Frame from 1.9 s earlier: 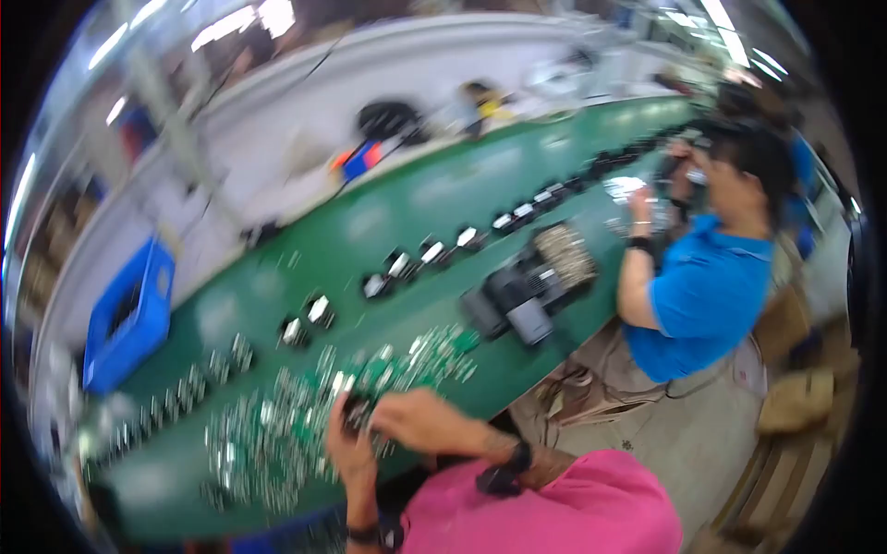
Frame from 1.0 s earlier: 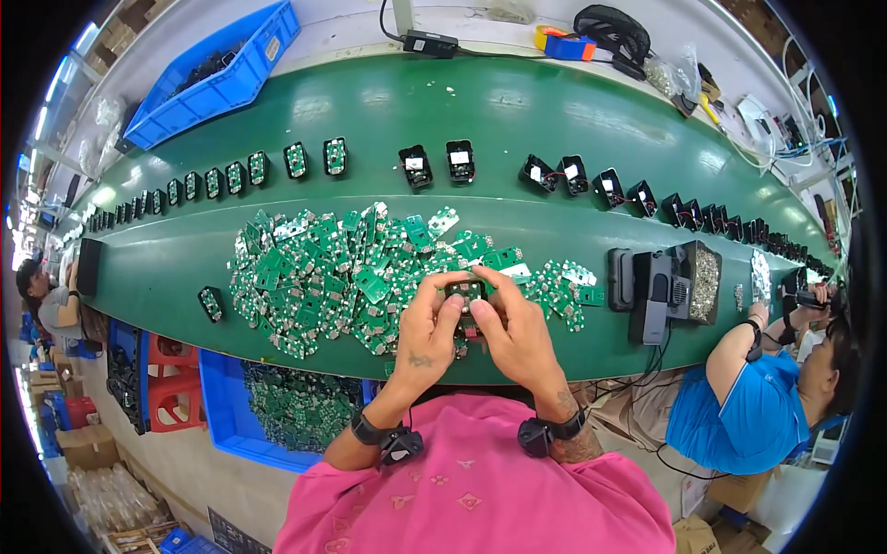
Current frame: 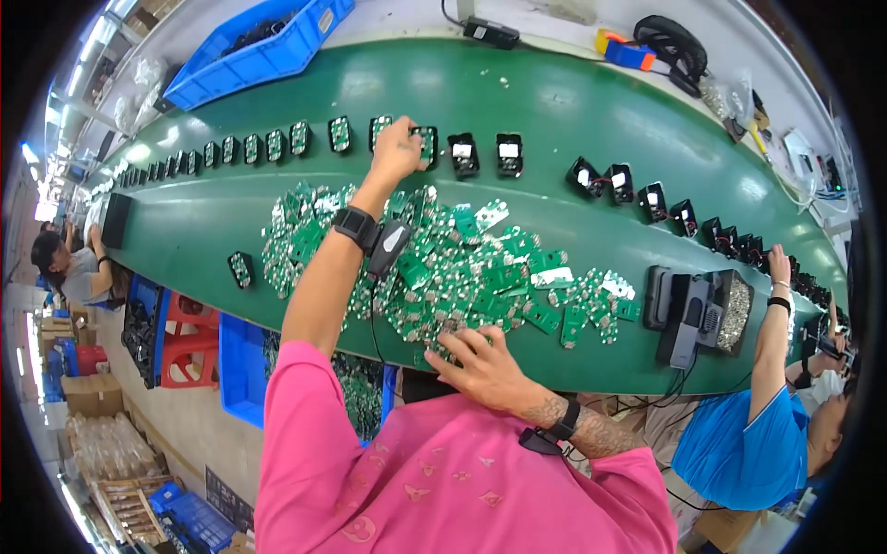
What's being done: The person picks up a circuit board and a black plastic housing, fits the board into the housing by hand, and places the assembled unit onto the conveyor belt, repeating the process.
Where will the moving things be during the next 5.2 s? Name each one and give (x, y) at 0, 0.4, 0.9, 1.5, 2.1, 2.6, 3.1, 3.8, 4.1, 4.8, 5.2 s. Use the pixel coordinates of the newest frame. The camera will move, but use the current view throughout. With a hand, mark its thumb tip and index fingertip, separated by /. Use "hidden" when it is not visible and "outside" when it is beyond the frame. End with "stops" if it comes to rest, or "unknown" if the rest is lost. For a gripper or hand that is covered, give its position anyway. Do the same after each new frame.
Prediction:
black plastic housing: (463, 155) (463, 155) (451, 137) (452, 298) (534, 360) (539, 356) (581, 319) (540, 299) (490, 267) (489, 284) (518, 293)
green circuit board: hidden hidden hidden (580, 322) (584, 322) (551, 336) (583, 326) (524, 317) (494, 288) (494, 301) (518, 314)
left hand: (417, 136)/(416, 130) (437, 150)/(446, 108) (453, 147)/(441, 129) (407, 291)/(445, 261) (539, 345)/(525, 367) (545, 335)/(544, 350) (586, 340)/(583, 292) (534, 326)/(534, 279) (494, 300)/(483, 247) (484, 315)/(487, 257) (508, 320)/(521, 263)
right hand: (450, 376)/(434, 356) (461, 364)/(443, 346) (457, 362)/(442, 347) (569, 341)/(585, 319) (593, 328)/(596, 313) (566, 347)/(568, 336) (595, 350)/(595, 328) (535, 319)/(534, 302) (518, 292)/(517, 295) (508, 318)/(511, 317) (532, 326)/(539, 325)

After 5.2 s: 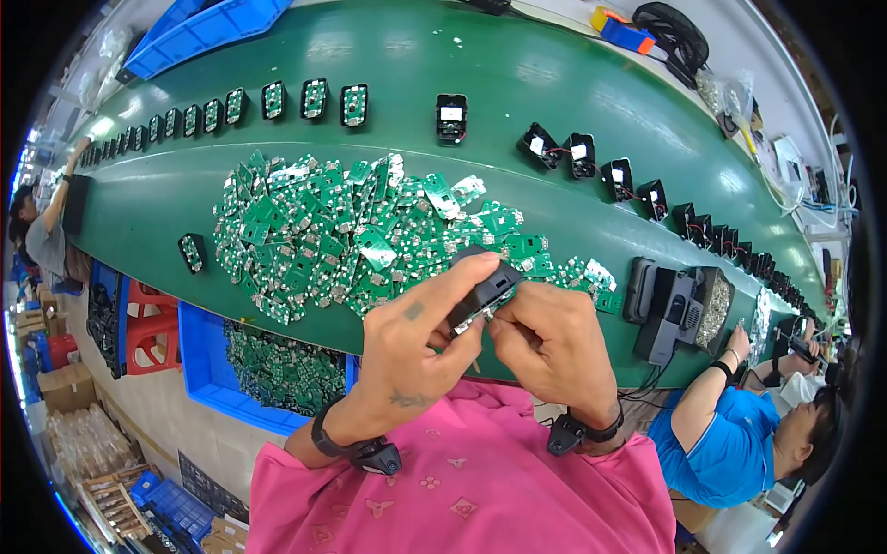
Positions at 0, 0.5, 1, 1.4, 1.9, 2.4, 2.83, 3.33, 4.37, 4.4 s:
black plastic housing: (484, 289) (512, 308) (596, 302) (575, 305) (551, 324) (557, 331) (536, 333) (373, 114) (383, 112) (383, 112)
green circuit board: (482, 313) (507, 332) (591, 322) (595, 329) (548, 335) (555, 334) (536, 332) (373, 112) (383, 110) (383, 110)
black plastic housing: (450, 118) (450, 118) (450, 118) (450, 118) (450, 118) (450, 118) (450, 118) (450, 118) (443, 210) (440, 220)
left hand: (471, 320)/(488, 256) (488, 328)/(502, 267) (554, 325)/(553, 262) (533, 304)/(526, 255) (502, 327)/(507, 283) (502, 328)/(522, 278) (501, 315)/(507, 282) (366, 111)/(371, 91) (451, 236)/(455, 166) (452, 249)/(455, 179)
right hand: (499, 326)/(507, 325) (513, 330)/(520, 332) (569, 314)/(564, 328) (558, 334)/(556, 334) (525, 340)/(523, 348) (537, 315)/(542, 329) (519, 312)/(524, 273) (513, 322)/(519, 296) (551, 269)/(549, 246) (547, 271)/(543, 251)

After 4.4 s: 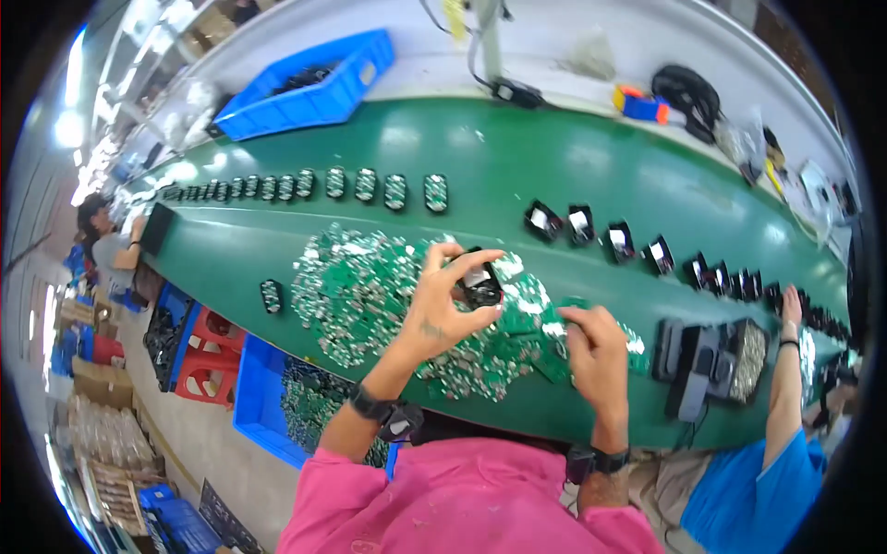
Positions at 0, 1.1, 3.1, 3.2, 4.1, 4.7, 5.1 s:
black plastic housing: (480, 281) (508, 370) (543, 371) (539, 365) (537, 369) (525, 369) (517, 361)
green circuit board: (560, 321) (573, 379) (537, 373) (536, 370) (531, 389) (527, 378) (524, 369)
left hand: (491, 309)/(494, 253) (519, 369)/(522, 372) (537, 389)/(546, 344) (536, 383)/(542, 338) (518, 397)/(544, 349) (515, 387)/(533, 349) (515, 383)/(523, 340)
right hand: (574, 331)/(570, 313) (578, 373)/(570, 370) (550, 377)/(551, 369) (554, 374)/(555, 368) (545, 400)/(549, 398) (539, 387)/(543, 384) (536, 378)/(535, 377)

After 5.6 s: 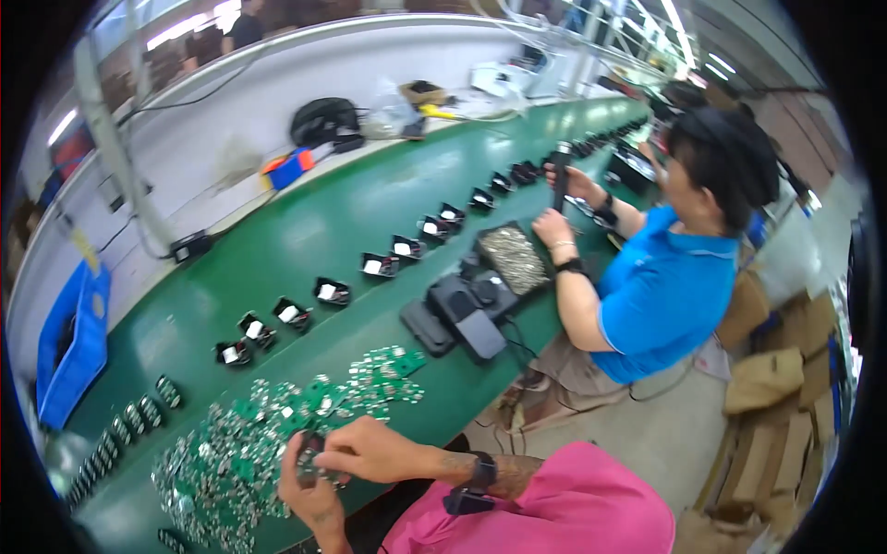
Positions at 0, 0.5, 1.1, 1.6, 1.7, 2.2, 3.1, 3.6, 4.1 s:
black plastic housing: (309, 456) (326, 435) (322, 450) (299, 460) (276, 449) (179, 375) stops
green circuit board: (312, 461) (344, 435) (339, 447) (315, 455) (289, 445) (184, 371) stops
black plastic housing: (233, 355) (233, 355) (233, 355) (233, 355) (233, 355) (233, 355) (217, 349) (235, 429) (305, 453)
green circuit board: hidden hidden hidden hidden hidden (400, 365) (411, 370) (355, 426) (332, 459)
left hand: (321, 472)/(300, 435) (334, 463)/(313, 424) (322, 452)/(312, 432) (298, 460)/(289, 443) (262, 446)/(257, 429) (188, 365)/(160, 351) (238, 364)/(212, 336) (262, 437)/(251, 410) (346, 463)/(340, 444)
right hand: (323, 462)/(339, 463) (345, 440)/(356, 444) (341, 443)/(344, 433) (312, 455)/(291, 435) (307, 451)/(289, 427) (405, 376)/(400, 362) (416, 360)/(405, 369) (367, 422)/(358, 413) (341, 446)/(328, 440)

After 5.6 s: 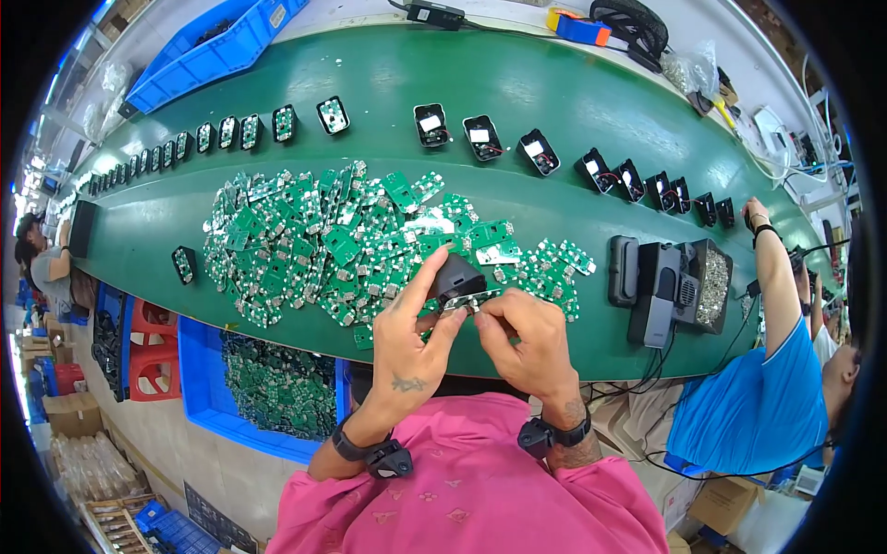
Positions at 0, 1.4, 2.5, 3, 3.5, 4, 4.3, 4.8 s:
black plastic housing: (460, 280) (453, 288) (482, 287) (485, 287) (474, 287) (402, 209) (347, 116) (356, 108)
green circuit board: (468, 301) (468, 300) (493, 292) (498, 291) (482, 288) (405, 208) (346, 114) (356, 107)
black plastic housing: (431, 125) (431, 125) (431, 125) (431, 125) (431, 125) (431, 125) (431, 125) (400, 121)
left hand: (458, 312)/(438, 249) (424, 309)/(420, 258) (436, 298)/(432, 256) (428, 308)/(430, 251) (435, 289)/(434, 262) (384, 204)/(390, 186) (341, 114)/(341, 105) (386, 152)/(385, 102)
right hand: (481, 316)/(486, 316) (445, 307)/(451, 312) (455, 307)/(465, 321) (458, 303)/(467, 315) (454, 312)/(454, 272) (480, 302)/(481, 263) (504, 319)/(505, 300) (487, 254)/(486, 220)

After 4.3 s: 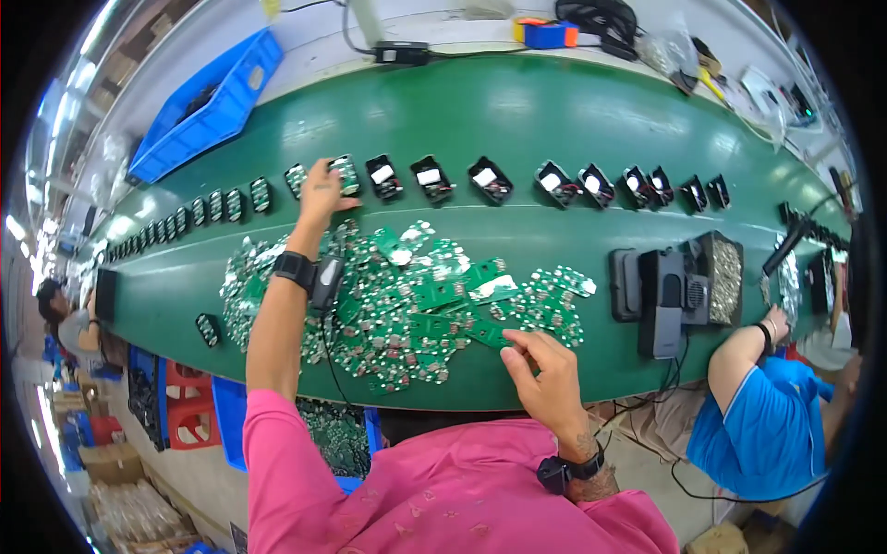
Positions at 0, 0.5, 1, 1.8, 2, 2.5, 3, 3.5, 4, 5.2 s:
black plastic housing: (384, 177) (393, 174) (412, 326) (476, 334) (480, 329) (509, 343) (495, 325) (488, 328) (474, 325) (438, 310)
green circuit board: hidden (483, 279) (544, 291) (494, 327) (503, 340) (498, 344) (502, 337) (498, 350) (480, 335) (429, 323)
left hand: (342, 169)/(341, 159) (389, 201)/(381, 152) (399, 326)/(424, 299) (489, 356)/(464, 308) (494, 371)/(476, 304) (501, 360)/(499, 315) (489, 349)/(484, 307) (482, 359)/(486, 318) (472, 353)/(478, 316) (428, 336)/(417, 297)
right hand: (514, 353)/(513, 335) (494, 291)/(488, 259) (542, 290)/(548, 277) (513, 346)/(517, 332) (518, 352)/(520, 336) (507, 355)/(502, 340) (519, 348)/(523, 346) (510, 361)/(516, 361) (491, 354)/(499, 355) (444, 336)/(459, 347)

